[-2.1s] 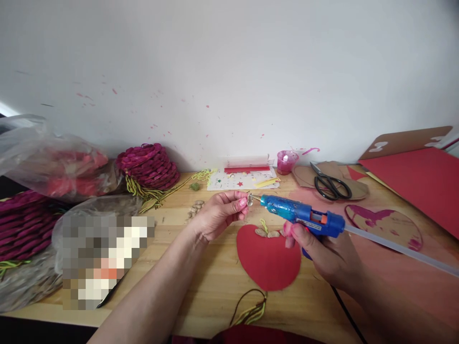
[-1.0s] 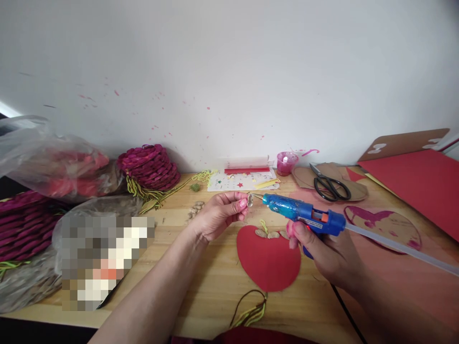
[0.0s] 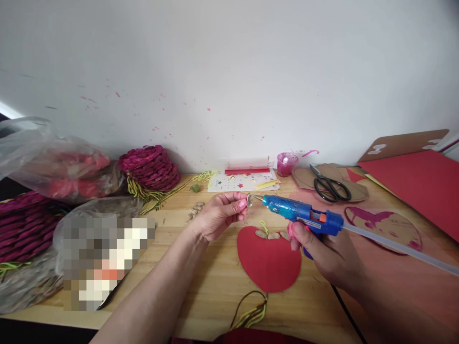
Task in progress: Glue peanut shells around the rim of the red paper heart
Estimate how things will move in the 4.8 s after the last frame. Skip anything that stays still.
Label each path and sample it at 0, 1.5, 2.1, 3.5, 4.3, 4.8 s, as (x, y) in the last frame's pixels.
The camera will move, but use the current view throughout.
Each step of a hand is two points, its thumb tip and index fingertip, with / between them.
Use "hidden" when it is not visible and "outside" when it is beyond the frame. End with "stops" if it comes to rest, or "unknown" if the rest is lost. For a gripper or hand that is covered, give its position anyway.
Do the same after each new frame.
blue hot glue gun: (303, 213) (298, 222) (299, 222) (300, 220) (308, 198) (307, 207)
left hand: (249, 203)/(246, 201) (245, 200)/(242, 200) (245, 200)/(243, 199) (244, 199)/(241, 199) (250, 208)/(246, 205) (245, 224)/(251, 229)
right hand: (292, 221)/(295, 241) (285, 232)/(288, 247) (286, 232)/(287, 246) (286, 231)/(293, 248) (294, 205)/(289, 215) (297, 208)/(289, 222)

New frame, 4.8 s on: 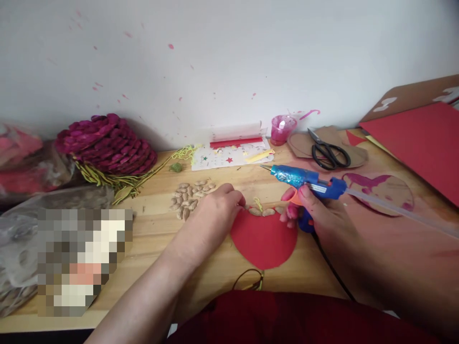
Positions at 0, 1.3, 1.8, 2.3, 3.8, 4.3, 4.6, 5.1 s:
blue hot glue gun: (310, 182) (301, 189) stops
left hand: (237, 204)/(244, 209) (236, 208)/(241, 213) (239, 208)/(242, 212) (236, 206)/(244, 203) (226, 205)/(244, 196) (226, 225)/(246, 203) (231, 228)/(248, 206) (236, 227)/(247, 206)
right hand: (298, 184)/(287, 199) (288, 195)/(284, 211) (289, 195)/(282, 209) (288, 196)/(280, 207) (289, 191)/(280, 205) (291, 191)/(283, 205) stops

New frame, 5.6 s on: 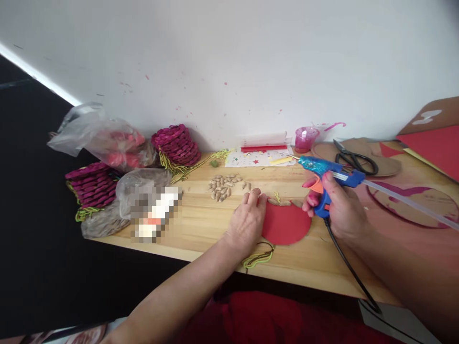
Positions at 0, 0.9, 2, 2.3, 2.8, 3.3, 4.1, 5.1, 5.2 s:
blue hot glue gun: (330, 172) (325, 170) (327, 169) (327, 169) (327, 168) (318, 175) (313, 181) (317, 179) (319, 177)
red paper heart with yarn tassel: (283, 222) (283, 222) (283, 222) (283, 222) (283, 222) (277, 225) (271, 227) (265, 226) (265, 226)
left hand: (256, 211)/(265, 198) (259, 208)/(265, 199) (258, 209)/(266, 199) (258, 209)/(267, 198) (251, 208)/(264, 186) (272, 250)/(269, 226) (244, 237)/(254, 220) (232, 213)/(232, 213) (228, 207)/(223, 213)
right hand: (324, 171)/(307, 186) (327, 169)/(307, 185) (328, 166)/(310, 183) (327, 167)/(312, 184) (329, 168)/(308, 183) (315, 176)/(301, 191) (309, 185)/(293, 196) (309, 184)/(297, 193) (311, 181)/(299, 191)

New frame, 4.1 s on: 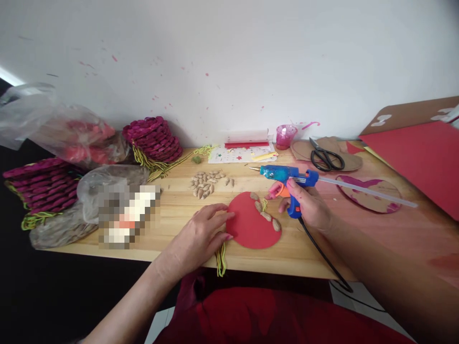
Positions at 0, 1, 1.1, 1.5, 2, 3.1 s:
blue hot glue gun: (290, 176) (294, 173) (295, 172) (285, 179) (283, 177) (302, 164)
left hand: (226, 233)/(236, 215) (213, 210)/(214, 211) (209, 204)/(204, 211) (221, 209)/(223, 211) (234, 183)/(237, 185) (194, 178)/(201, 169)
right hand: (286, 180)/(272, 191) (287, 179)/(276, 187) (288, 176)/(278, 186) (281, 181)/(272, 194) (283, 176)/(272, 197) (299, 164)/(285, 178)

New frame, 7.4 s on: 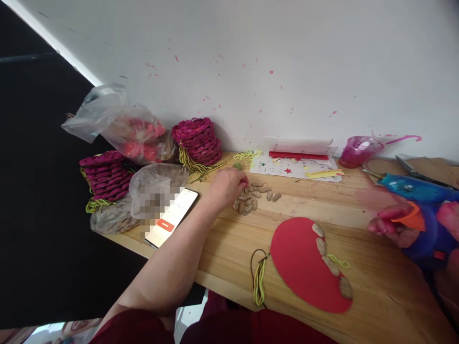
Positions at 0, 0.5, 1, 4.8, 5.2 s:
left hand: (244, 184)/(247, 186) (247, 183)/(250, 183) (248, 181)/(255, 181) (239, 181)/(241, 183) (238, 181)/(240, 185)

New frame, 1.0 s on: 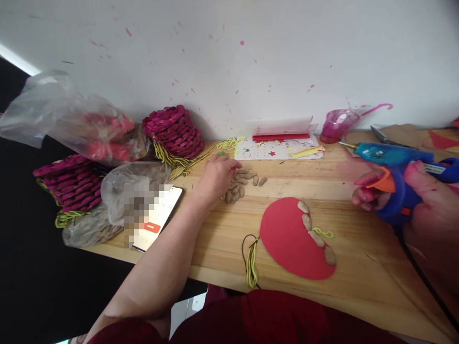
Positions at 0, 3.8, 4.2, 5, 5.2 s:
blue hot glue gun: hidden hidden (395, 163) (433, 176) (443, 183)
peanut shell half: hidden hidden hidden (292, 152) (303, 164)
left hand: (233, 169)/(240, 169) (223, 170)/(225, 172) (223, 170)/(225, 174) (298, 158)/(284, 161) (309, 169)/(296, 172)

